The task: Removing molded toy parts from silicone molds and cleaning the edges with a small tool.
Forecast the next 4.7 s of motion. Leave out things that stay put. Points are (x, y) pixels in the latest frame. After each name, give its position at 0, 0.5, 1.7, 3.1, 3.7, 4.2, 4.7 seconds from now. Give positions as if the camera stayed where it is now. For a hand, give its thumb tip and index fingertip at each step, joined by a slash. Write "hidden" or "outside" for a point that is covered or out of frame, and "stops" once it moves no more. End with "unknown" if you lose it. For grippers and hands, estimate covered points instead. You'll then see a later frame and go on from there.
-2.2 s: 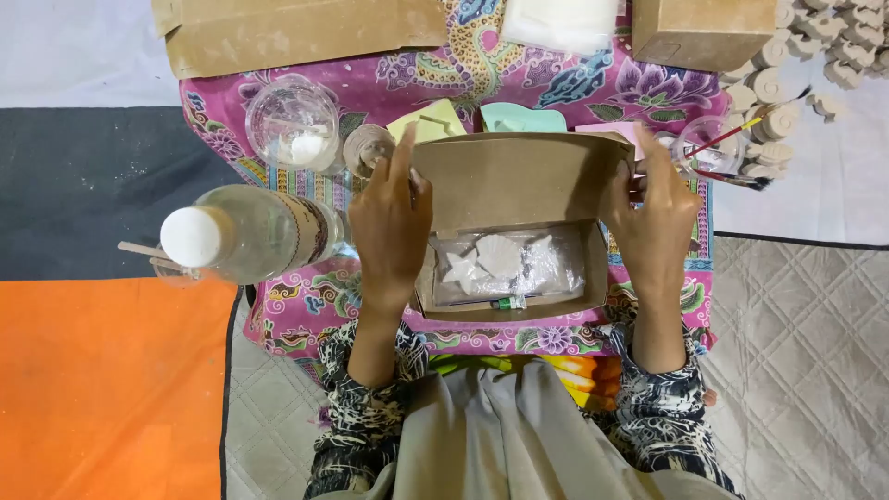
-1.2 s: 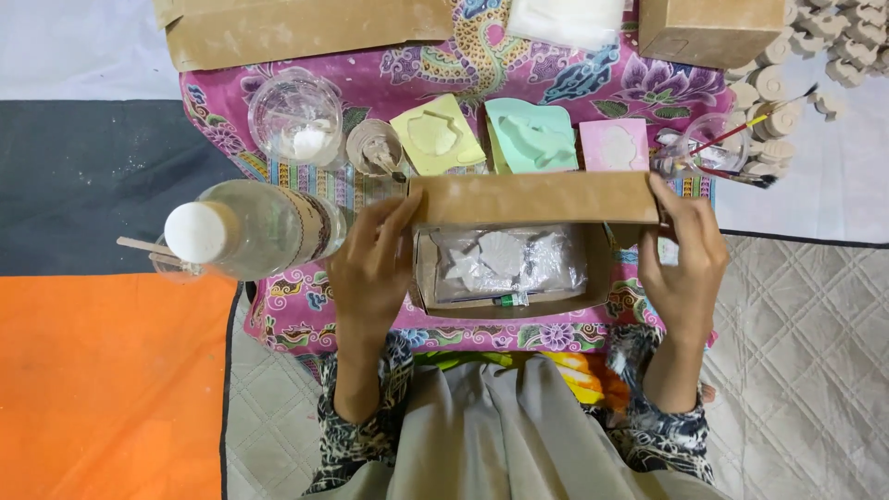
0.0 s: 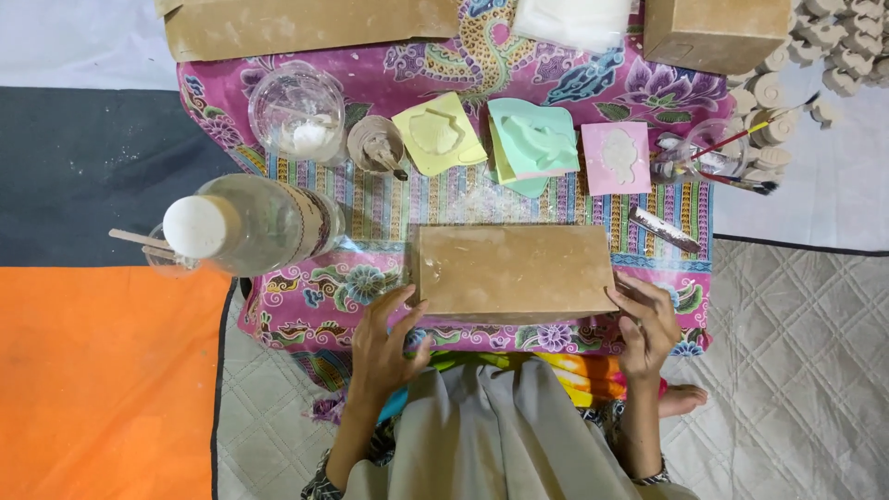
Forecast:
brown cardboard box with hinged lid: (513, 271) (512, 273) (522, 282) outside outside outside outside
left hand: (427, 327)/(428, 301) (439, 303)/(417, 273) (437, 303)/(411, 259) (539, 301)/(557, 284) (533, 307)/(550, 297) (531, 299)/(551, 290) (529, 297)/(548, 290)
right hand: (624, 314)/(607, 291) (595, 288)/(620, 270) (622, 287)/(628, 248) outside outside outside outside

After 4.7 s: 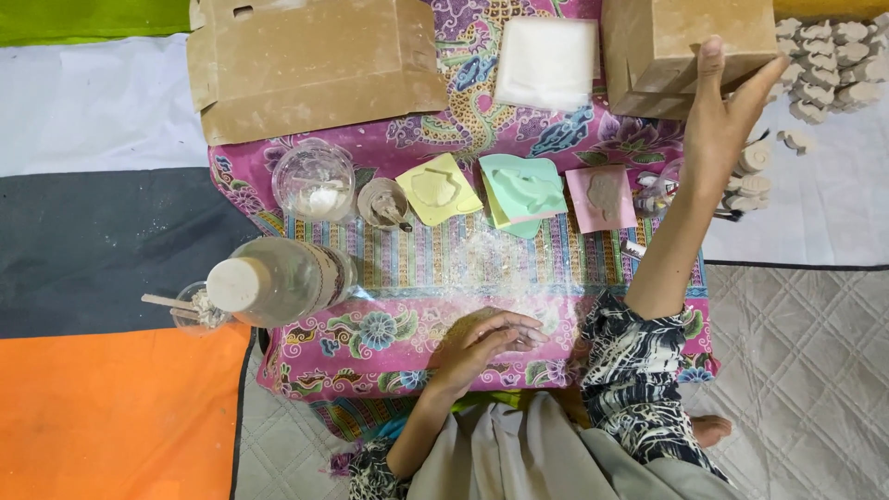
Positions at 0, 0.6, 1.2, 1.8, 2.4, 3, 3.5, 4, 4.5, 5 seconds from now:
brown cardboard box with hinged lid: (703, 44) (699, 46) (663, 70) stops
pink silicone mold: (601, 199) (601, 199) (601, 199) (601, 199) (594, 200) (592, 215) (483, 256) (465, 274) (455, 270) (463, 267)
off-white molded plaster figure: (604, 194) (604, 194) (604, 194) (604, 194) (596, 197) (592, 212) (485, 252) (464, 267) (456, 265) (466, 261)
left hand: (518, 334)/(535, 326) (517, 333)/(535, 325) (533, 371)/(542, 354) (490, 350)/(499, 333) (516, 268)/(519, 255) (523, 301)/(529, 277) (495, 245)/(472, 245) (470, 269)/(464, 265) (471, 269)/(460, 261) (463, 273)/(454, 258)
right hand: (711, 41)/(756, 41) (605, 66)/(715, 8) (635, 60)/(722, 4) (552, 240)/(562, 225) (572, 220)/(631, 198) (615, 235)/(615, 209) (520, 250)/(499, 228) (509, 237)/(491, 271) (504, 247)/(483, 245) (484, 277)/(488, 280)

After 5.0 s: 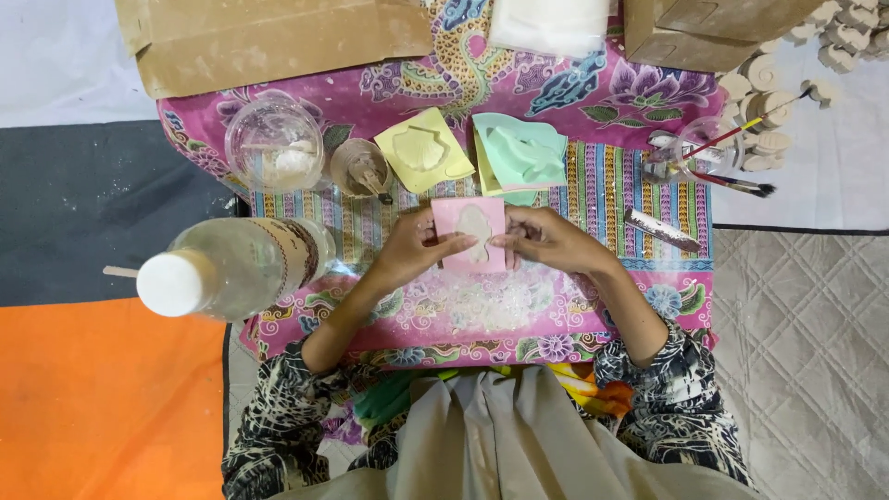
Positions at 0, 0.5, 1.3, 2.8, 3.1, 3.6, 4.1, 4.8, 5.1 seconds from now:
pink silicone mold: (469, 235) (466, 252) (462, 256) (466, 263) (451, 239) (446, 227) (448, 232) (446, 235) (446, 240)
off-white molded plaster figure: (474, 231) (467, 250) (465, 253) (468, 259) (453, 238) (450, 225) (453, 232) (443, 234) (440, 237)
left hand: (469, 241)/(459, 222) (446, 245)/(429, 258) (439, 247)/(434, 254) (443, 242)/(441, 250) (428, 225)/(432, 234) (446, 251)/(440, 241) (437, 258)/(420, 262) (450, 247)/(441, 223) (454, 246)/(447, 227)
right hand: (493, 247)/(498, 250) (491, 248)/(497, 255) (494, 255)/(496, 252) (482, 230)/(481, 236) (480, 259)/(486, 253) (481, 247)/(486, 245) (487, 253)/(495, 250) (481, 251)/(480, 237) (481, 243)/(483, 240)

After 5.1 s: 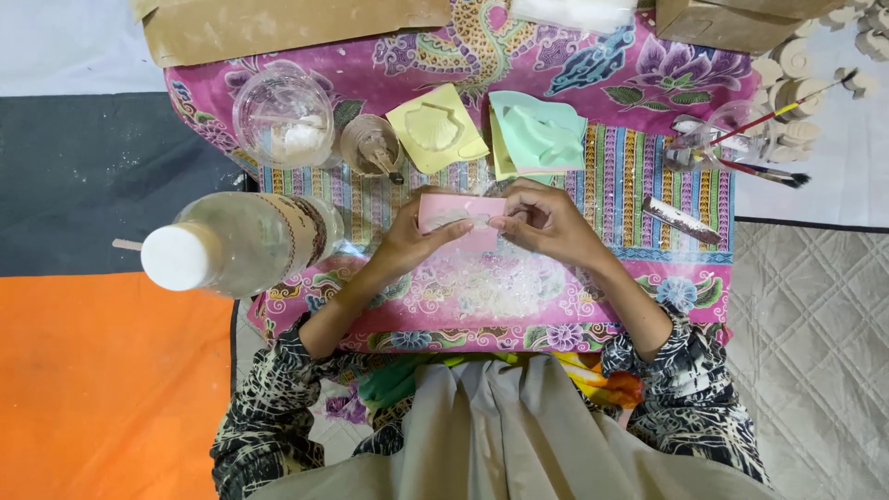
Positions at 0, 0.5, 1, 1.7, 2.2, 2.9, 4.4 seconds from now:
pink silicone mold: (461, 222) (465, 219) (474, 219) (477, 228) (488, 229) (476, 240) (462, 231)
off-white molded plaster figure: (456, 219) (462, 218) (471, 219) (474, 226) (484, 228) hidden hidden
left hand: (468, 229)/(461, 209) (464, 224)/(463, 209) (447, 213)/(461, 221) (453, 210)/(451, 212) (446, 212)/(452, 217) (462, 249)/(458, 223) (455, 222)/(459, 206)
right hand: (497, 226)/(499, 223) (508, 222)/(508, 220) (504, 232)/(499, 196) (495, 239)/(495, 238) (504, 239)/(496, 226) (503, 290)/(478, 206) (474, 243)/(475, 203)

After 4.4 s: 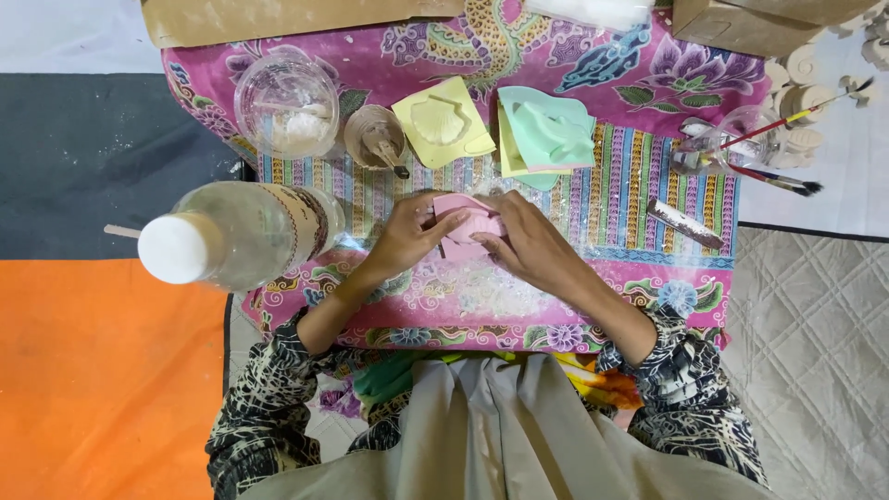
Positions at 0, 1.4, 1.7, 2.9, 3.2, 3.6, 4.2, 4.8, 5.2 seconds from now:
pink silicone mold: (468, 225) (471, 205) (478, 211) (480, 228) stops
left hand: (461, 216)/(465, 200) (459, 204)/(461, 190) (461, 213)/(462, 193) (461, 237)/(466, 211) (464, 236)/(466, 209) (463, 223)/(461, 206) (465, 212)/(474, 219) (471, 225)/(464, 215) (472, 228)/(471, 224)
right hand: (480, 237)/(482, 197) (499, 235)/(495, 229) (511, 208)/(519, 195) (499, 233)/(501, 219) (495, 229)/(508, 223) (499, 217)/(510, 220) (515, 209)/(505, 208) (513, 211)/(495, 201) (502, 226)/(508, 214)

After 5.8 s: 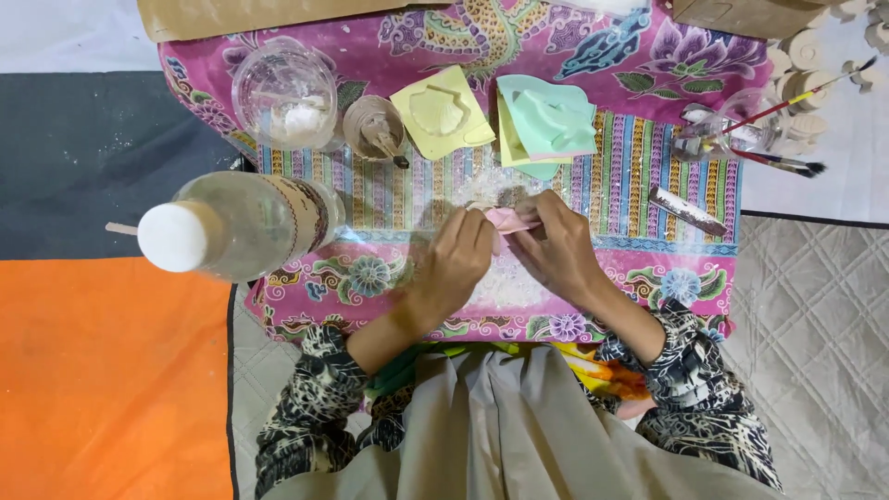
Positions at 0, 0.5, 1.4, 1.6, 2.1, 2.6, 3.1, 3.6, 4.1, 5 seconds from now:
pink silicone mold: (508, 221) (499, 233) (506, 229) (506, 230) (513, 243) (517, 258) (549, 253) (563, 245) (504, 209) (500, 202)
left hand: (491, 222)/(483, 238) (486, 236)/(472, 209) (481, 241)/(490, 211) (479, 237)/(490, 212) (482, 235)/(499, 216) (480, 251)/(504, 234) (528, 295)/(508, 234) (487, 252)/(488, 237) (507, 234)/(496, 181) (465, 194)/(482, 189)
right hand: (506, 222)/(516, 213) (522, 223)/(508, 205) (534, 224)/(519, 213) (531, 227)/(524, 211) (519, 238)/(527, 225) (522, 241)/(537, 237) (536, 234)/(548, 222) (552, 232)/(553, 211) (529, 210)/(533, 198) (523, 189)/(519, 184)

